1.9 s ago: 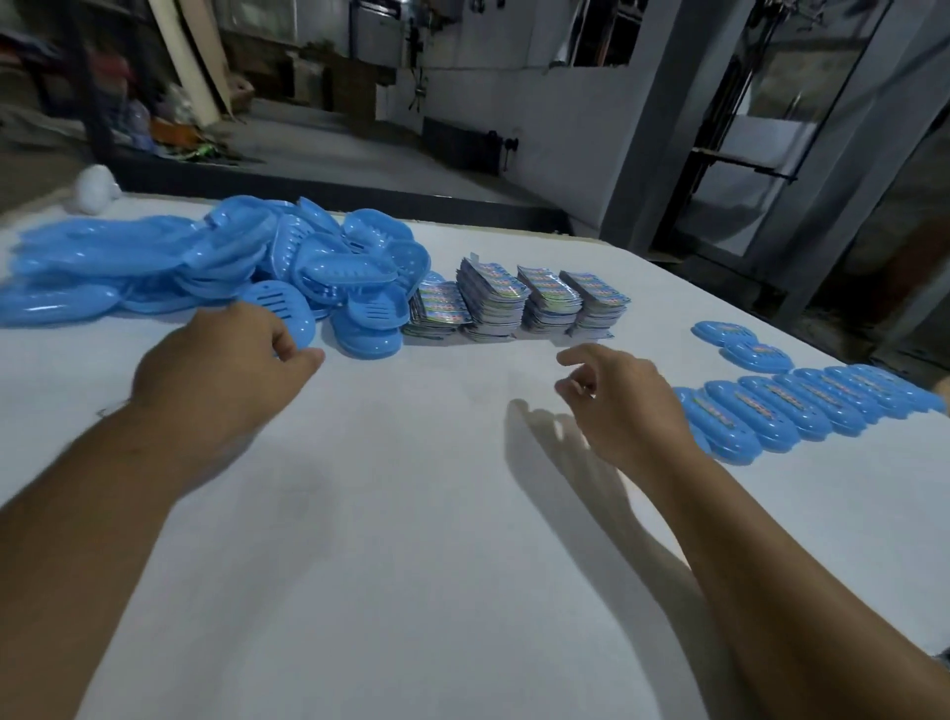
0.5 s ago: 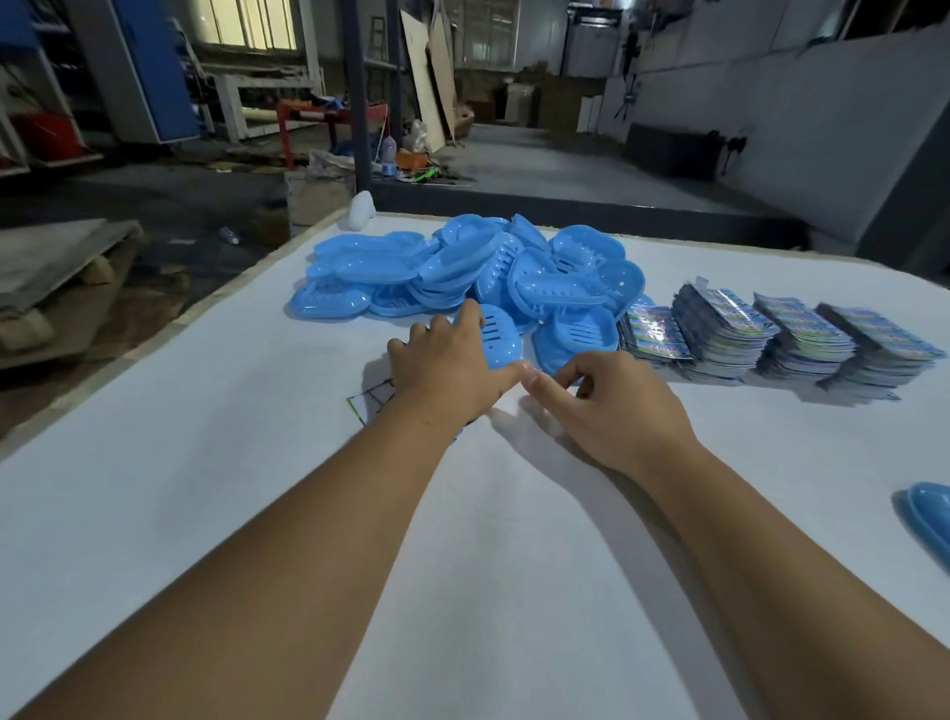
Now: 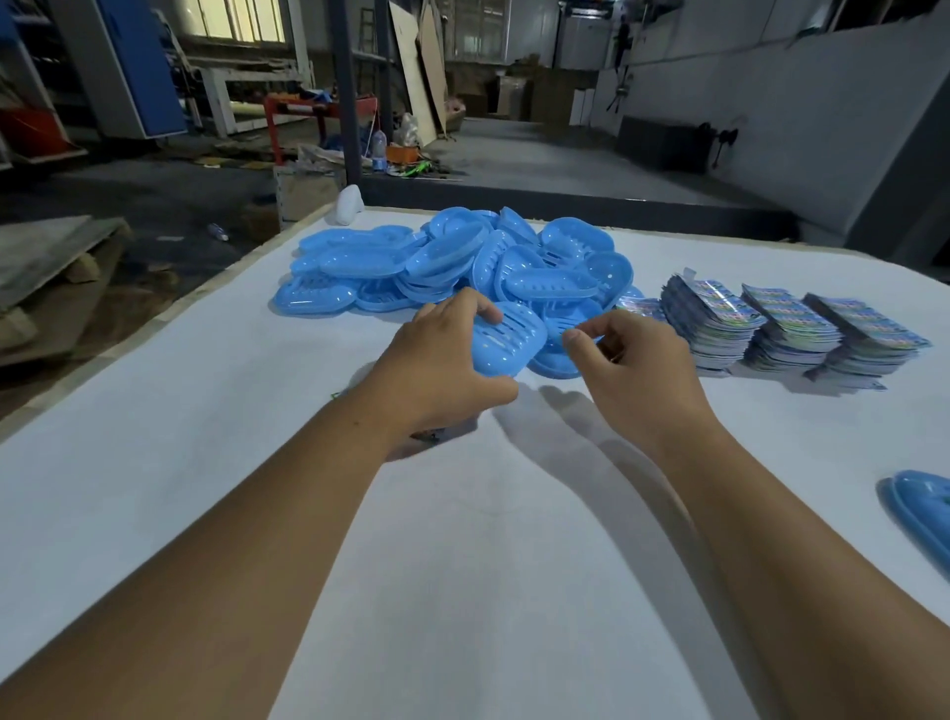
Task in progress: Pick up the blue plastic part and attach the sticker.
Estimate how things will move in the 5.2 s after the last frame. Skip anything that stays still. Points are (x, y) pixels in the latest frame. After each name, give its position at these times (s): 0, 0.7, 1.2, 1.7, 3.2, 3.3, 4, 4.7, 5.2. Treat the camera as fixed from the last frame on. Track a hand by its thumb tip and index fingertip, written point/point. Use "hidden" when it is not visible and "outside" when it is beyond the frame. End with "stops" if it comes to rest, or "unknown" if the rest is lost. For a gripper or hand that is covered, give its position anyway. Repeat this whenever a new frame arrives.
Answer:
blue slotted plastic soap dish: (502, 338) (537, 429) stops
nearly empty white sticker sheet: hidden (437, 384) (437, 384) (426, 388) (506, 335) (518, 324) (537, 316) (523, 321) (480, 350)
small colorful label sticker: hidden hidden (419, 427) (413, 419) (512, 374) (520, 363) (533, 348) (527, 352) (539, 353)
left hand: (510, 389)/(500, 324) (504, 463)/(545, 407) (466, 397)/(424, 331) (447, 367)/(436, 315) (483, 299)/(484, 312) (491, 315)/(496, 329) (517, 345)/(526, 357) (503, 353)/(514, 367) (445, 351)/(430, 371)
right hand: (570, 331)/(577, 353) (593, 317)/(593, 336) (591, 320)/(590, 342) (579, 325)/(582, 347) (528, 355)/(534, 342) (539, 339)/(550, 326) (543, 328)/(551, 352) (542, 338)/(534, 367) (565, 342)/(558, 374)

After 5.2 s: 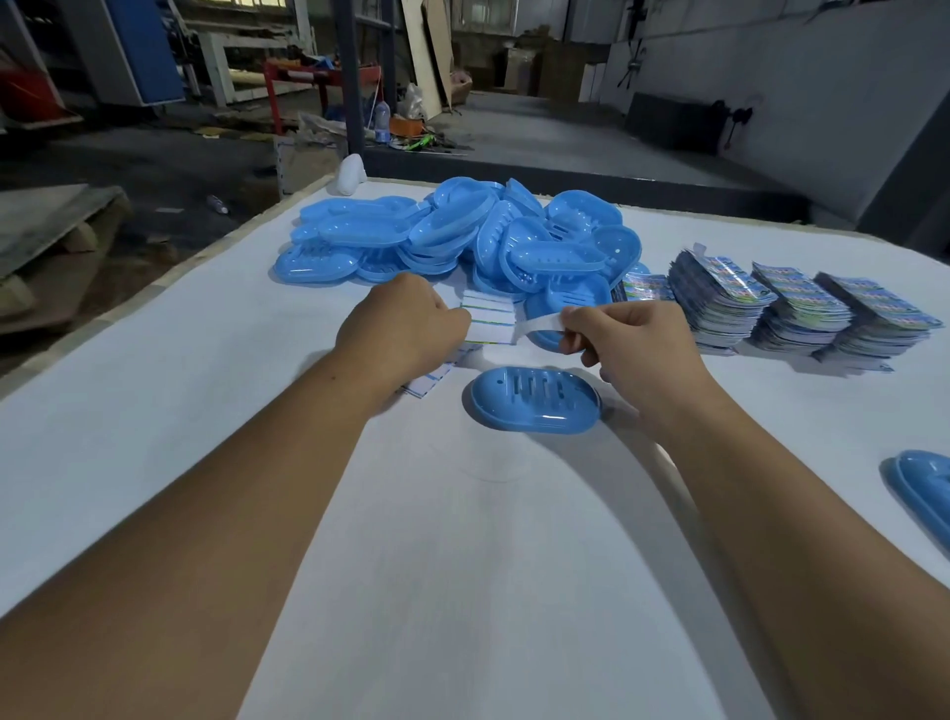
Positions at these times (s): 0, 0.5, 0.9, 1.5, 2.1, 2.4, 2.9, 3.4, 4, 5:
nearly empty white sticker sheet: (484, 318) (421, 351) (422, 363) hidden hidden hidden hidden hidden hidden hidden
small colorful label sticker: (543, 324) (543, 327) (533, 326) (536, 333) (542, 337) (540, 335) (540, 371) (535, 378) (538, 382) (537, 386)
left hand: (448, 320)/(432, 339) (402, 314)/(369, 324) (448, 305)/(424, 317) (541, 324)/(537, 331) (526, 324)/(505, 336) (525, 323)/(502, 331) (525, 355)/(489, 372) (518, 364)/(491, 371) (513, 371)/(491, 379) (498, 332)/(466, 349)
right hand: (571, 313)/(562, 345) (568, 321)/(561, 350) (553, 315)/(557, 349) (542, 312)/(546, 339) (558, 313)/(559, 341) (554, 318)/(567, 346) (553, 355)/(578, 376) (550, 371)/(580, 384) (553, 375)/(595, 387) (547, 354)/(560, 347)

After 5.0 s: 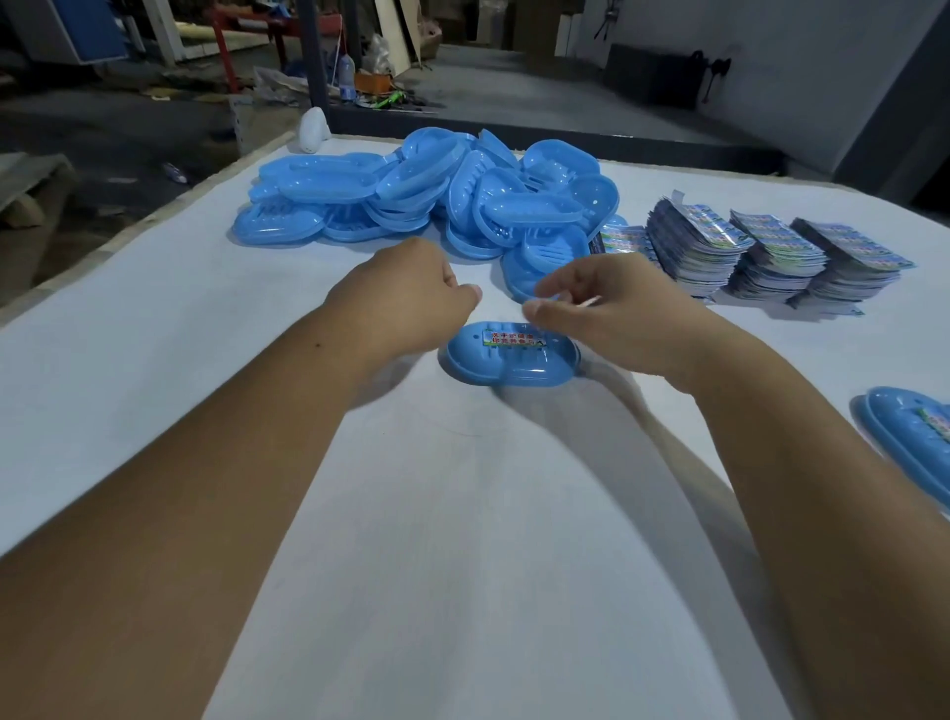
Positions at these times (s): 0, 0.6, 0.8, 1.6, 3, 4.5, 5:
blue slotted plastic soap dish: (512, 353) (667, 361) (787, 413) (937, 430) (930, 447) stops
blue slotted plastic soap dish: (554, 248) (554, 248) (554, 248) (554, 248) (528, 257) (518, 335) (517, 334)
small colorful label sticker: (514, 340) (677, 355) (800, 407) (943, 424) (939, 433) stops
left hand: (473, 286)/(440, 305) (484, 290)/(452, 298) (505, 298)/(479, 282) (499, 306)/(462, 316) (525, 315)/(505, 185) (528, 360)/(536, 298) (527, 358)/(535, 297)
right hand: (523, 306)/(537, 299) (631, 360)/(665, 296) (744, 403)/(797, 349) (841, 411)/(911, 354) (581, 221)/(567, 237) (636, 268)/(630, 293) (669, 259)/(653, 289)

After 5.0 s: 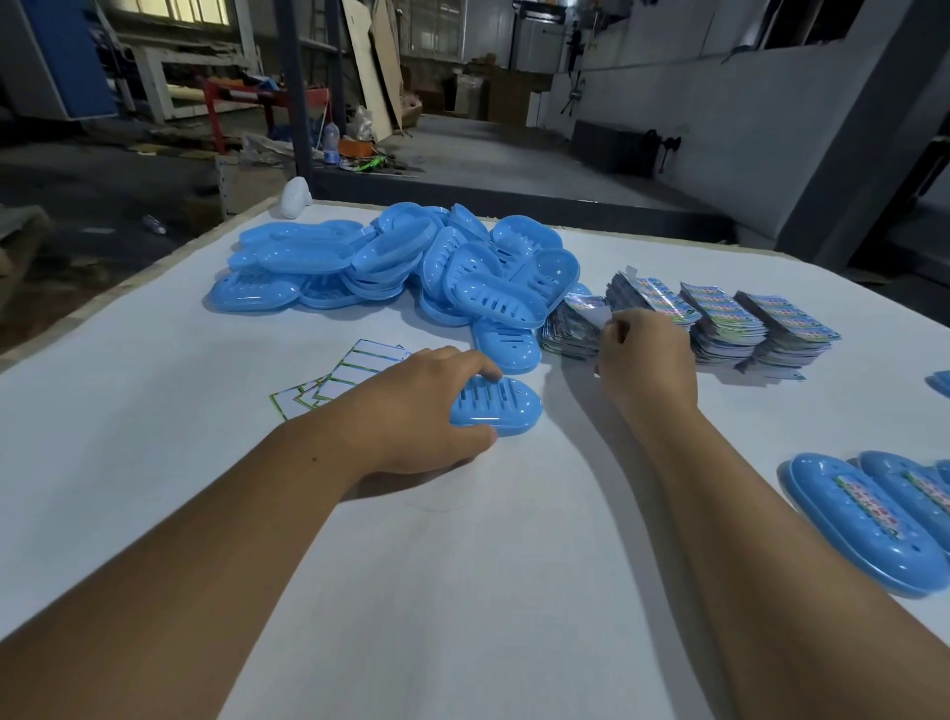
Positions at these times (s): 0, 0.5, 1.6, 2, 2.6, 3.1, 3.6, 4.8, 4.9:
colorful printed sticker sheet: (591, 310) (494, 298) (511, 366) (505, 368) (507, 381) (469, 367) (393, 377) (365, 433) (365, 433)
small colorful label sticker: hidden hidden (499, 325) (496, 322) (489, 329) (493, 322) (500, 323) (487, 339) (486, 337)
left hand: (495, 428)/(503, 368) (457, 278)/(471, 336) (463, 321)/(466, 347) (464, 318)/(465, 348) (479, 326)/(485, 343) (416, 315)/(416, 341) (351, 335)/(362, 348) (486, 336)/(485, 340) (487, 320)/(484, 338)
right hand: (627, 331)/(614, 358) (534, 297)/(519, 307) (516, 309)/(526, 292) (511, 311)/(531, 299) (489, 316)/(483, 342) (508, 311)/(505, 345) (515, 321)/(512, 337) (488, 324)/(493, 350) (491, 316)/(490, 348)

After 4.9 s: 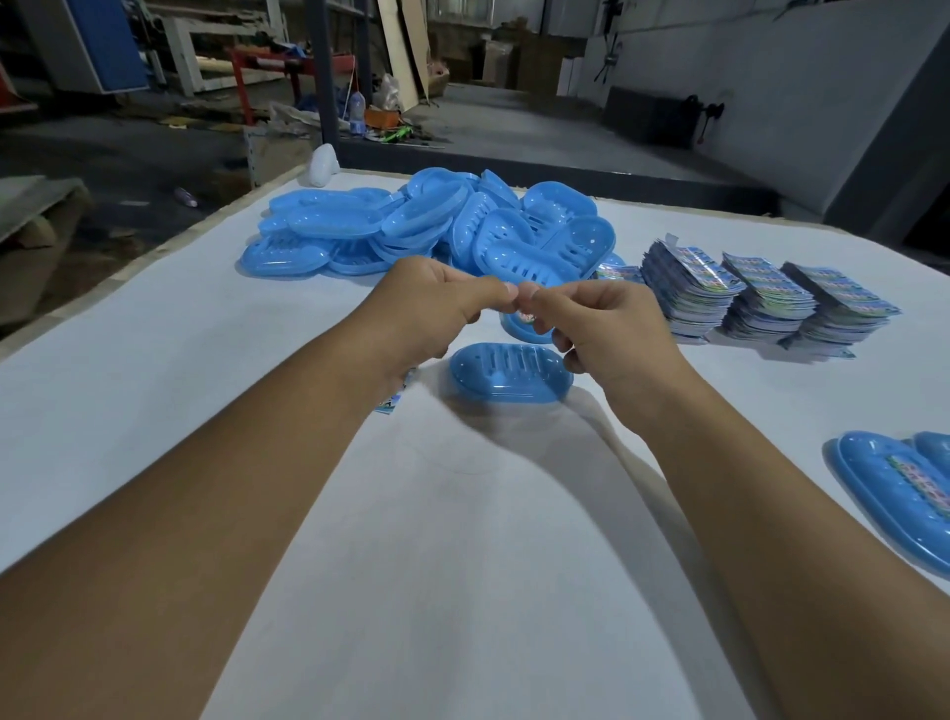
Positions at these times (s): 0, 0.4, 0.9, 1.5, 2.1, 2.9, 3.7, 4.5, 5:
blue slotted plastic soap dish: (511, 373) (511, 373) (511, 373) (512, 377) (511, 378) (511, 375) (561, 368) (854, 485) (896, 466)
small colorful label sticker: (518, 301) (518, 308) (512, 333) (511, 356) (510, 356) (510, 358) (566, 366) (871, 486) (916, 462)
left hand: (519, 284)/(516, 302) (503, 292)/(480, 312) (497, 324)/(468, 331) (491, 340)/(469, 360) (485, 343)/(463, 359) (487, 343)/(467, 346) (477, 299)/(470, 299) (431, 310)/(414, 302) (480, 317)/(464, 305)
right hand: (524, 279)/(522, 313) (539, 287)/(547, 317) (528, 319)/(545, 344) (520, 346)/(553, 353) (522, 349)/(555, 365) (524, 349)/(546, 353) (511, 386)/(555, 331) (785, 477)/(863, 417) (812, 448)/(884, 396)

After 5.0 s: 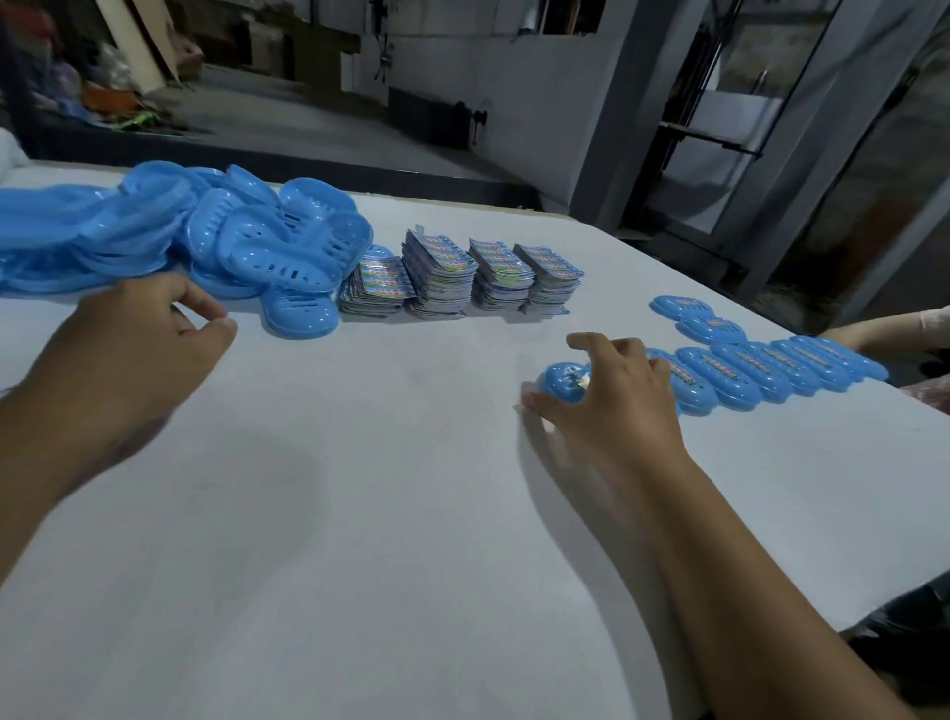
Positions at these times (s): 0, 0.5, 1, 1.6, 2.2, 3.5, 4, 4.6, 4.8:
blue slotted plastic soap dish: (282, 263) (282, 263) (282, 263) (282, 263) (298, 258) (275, 388) stops
nearly empty white sticker sheet: hidden hidden (59, 332) (59, 332) (59, 332) (59, 332) (59, 332) (102, 324) (112, 322)
left hand: (224, 320)/(207, 310) (210, 321)/(203, 326) (135, 311)/(139, 314) (175, 354)/(104, 329) (162, 355)/(94, 334) (280, 405)/(264, 357) (130, 353)/(42, 351) (96, 366)/(60, 319) (83, 355)/(68, 325)
right hand: (528, 386)/(569, 337) (294, 344)/(303, 328) (271, 353)/(274, 347) (270, 347)/(270, 343) (309, 298)/(308, 289) (315, 308)/(321, 336) (321, 292)/(329, 324) (316, 295)/(321, 325) (315, 296)/(315, 323)

